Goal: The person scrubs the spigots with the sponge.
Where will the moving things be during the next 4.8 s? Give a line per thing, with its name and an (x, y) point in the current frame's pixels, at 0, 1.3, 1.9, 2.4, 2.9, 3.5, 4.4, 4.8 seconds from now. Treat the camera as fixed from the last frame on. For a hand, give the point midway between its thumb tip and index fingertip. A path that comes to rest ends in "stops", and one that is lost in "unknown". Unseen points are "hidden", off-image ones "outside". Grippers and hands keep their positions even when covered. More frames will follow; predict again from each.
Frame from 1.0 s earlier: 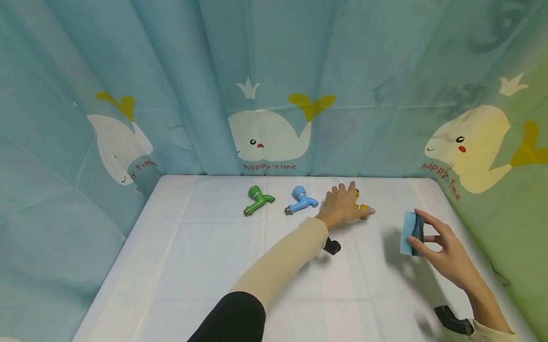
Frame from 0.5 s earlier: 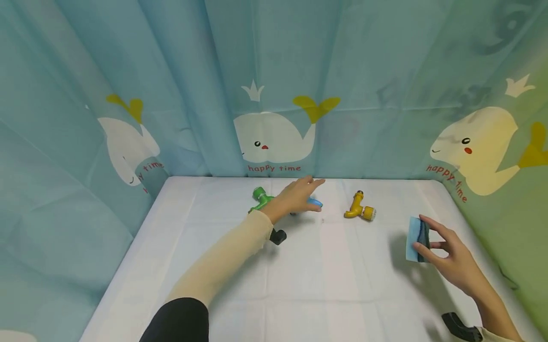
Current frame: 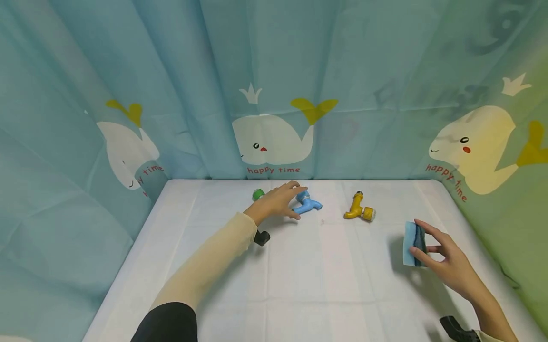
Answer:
blue plastic spigot: (307, 203) (306, 197) (296, 200) (298, 201) (308, 206) (300, 210) (294, 209) (290, 209)
blue sponge with dark scouring side: (414, 244) (412, 247) (406, 247) (401, 246) (343, 227) (322, 223) (313, 222) (311, 222)
left hand: (304, 203) (308, 195) (299, 190) (298, 193) (308, 204) (302, 212) (294, 211) (290, 212)
right hand: (415, 237) (413, 240) (406, 239) (401, 238) (346, 221) (318, 221) (307, 224) (307, 221)

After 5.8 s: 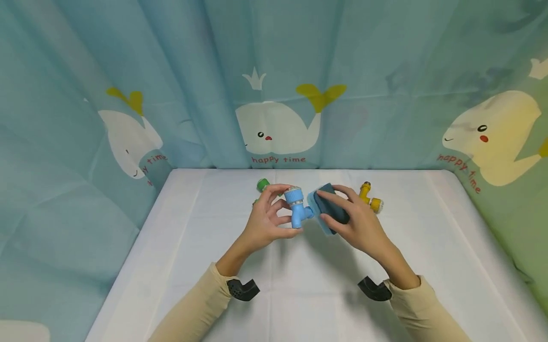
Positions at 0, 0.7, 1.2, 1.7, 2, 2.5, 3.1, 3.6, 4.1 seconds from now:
blue plastic spigot: (297, 208) (288, 200) (289, 200) (301, 217) (299, 217) (299, 227) (295, 211) (295, 213) (294, 209)
blue sponge with dark scouring side: (328, 208) (320, 208) (317, 207) (328, 213) (327, 207) (311, 212) (319, 212) (320, 215) (313, 216)
right hand: (318, 208) (308, 216) (313, 211) (317, 212) (319, 206) (307, 220) (309, 221) (308, 227) (308, 226)

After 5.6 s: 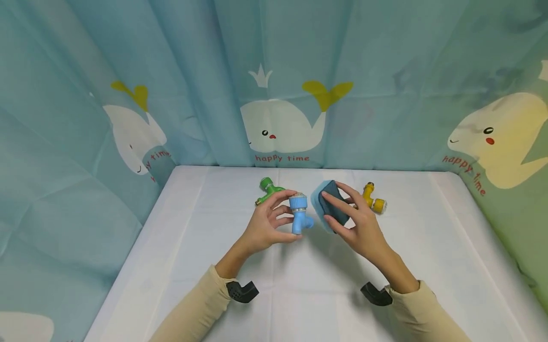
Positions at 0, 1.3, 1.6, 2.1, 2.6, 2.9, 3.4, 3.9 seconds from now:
blue plastic spigot: (300, 215) (301, 224) (298, 226) (298, 215) (298, 215) (299, 215) (297, 215) (295, 211)
blue sponge with dark scouring side: (330, 205) (315, 210) (311, 213) (321, 218) (319, 223) (320, 223) (315, 212) (324, 202)
right hand: (324, 208) (313, 216) (306, 221) (324, 208) (323, 208) (317, 216) (313, 213) (315, 210)

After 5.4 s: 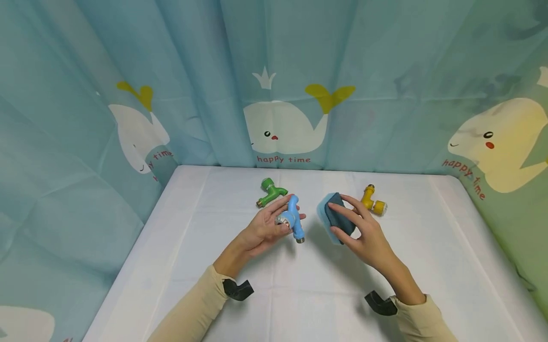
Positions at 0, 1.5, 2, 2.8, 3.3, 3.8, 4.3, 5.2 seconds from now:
blue plastic spigot: (292, 218) (295, 224) (295, 218) (290, 211) (289, 213) (284, 204) (287, 195) (279, 196)
blue sponge with dark scouring side: (336, 218) (312, 209) (317, 202) (314, 212) (313, 216) (313, 210) (316, 207) (311, 202)
left hand: (291, 209) (298, 215) (298, 216) (291, 212) (291, 214) (284, 201) (281, 193) (276, 195)
right hand: (332, 220) (307, 218) (307, 210) (310, 213) (309, 213) (305, 214) (323, 199) (301, 204)

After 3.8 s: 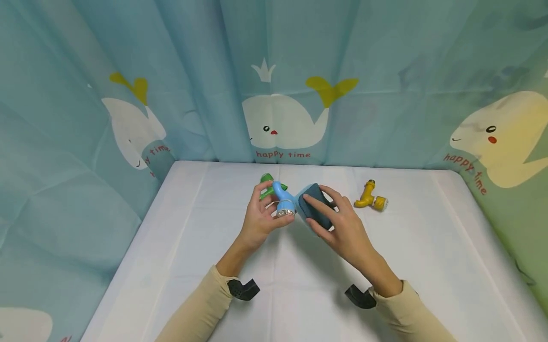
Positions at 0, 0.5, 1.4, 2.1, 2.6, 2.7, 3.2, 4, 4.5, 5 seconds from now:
blue plastic spigot: (284, 200) (287, 192) (279, 192) (280, 195) (284, 192) (284, 192) (288, 203) (283, 214) stops
blue sponge with dark scouring side: (314, 207) (316, 204) (312, 199) (308, 203) (317, 198) (318, 198) (321, 197) (319, 209) (305, 211) (314, 205)
left hand: (284, 198) (282, 190) (276, 192) (278, 194) (275, 193) (276, 192) (283, 196) (290, 205) (287, 207) (288, 210)
right hand: (305, 211) (324, 195) (301, 201) (303, 201) (319, 190) (319, 190) (313, 198) (316, 206) (302, 213) (305, 207)

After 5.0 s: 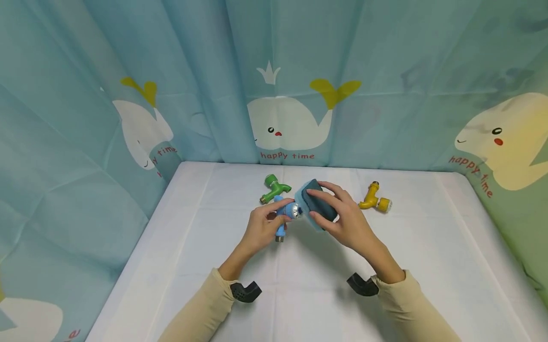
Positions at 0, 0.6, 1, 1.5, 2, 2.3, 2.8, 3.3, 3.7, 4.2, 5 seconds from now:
blue plastic spigot: (285, 214) (284, 211) (282, 210) (282, 210) (280, 206) (282, 209) (281, 204) (278, 194) (281, 201) (281, 197) (289, 215)
blue sponge with dark scouring side: (317, 204) (317, 208) (312, 208) (311, 211) (308, 215) (310, 202) (312, 209) (298, 221) (301, 224) (305, 221) (319, 201)
left hand: (292, 209) (282, 199) (283, 202) (283, 202) (279, 199) (283, 201) (279, 198) (274, 191) (275, 198) (273, 193) (284, 205)
right hand: (308, 206) (315, 205) (311, 207) (311, 210) (307, 210) (306, 204) (308, 205) (294, 215) (297, 215) (299, 213) (313, 203)

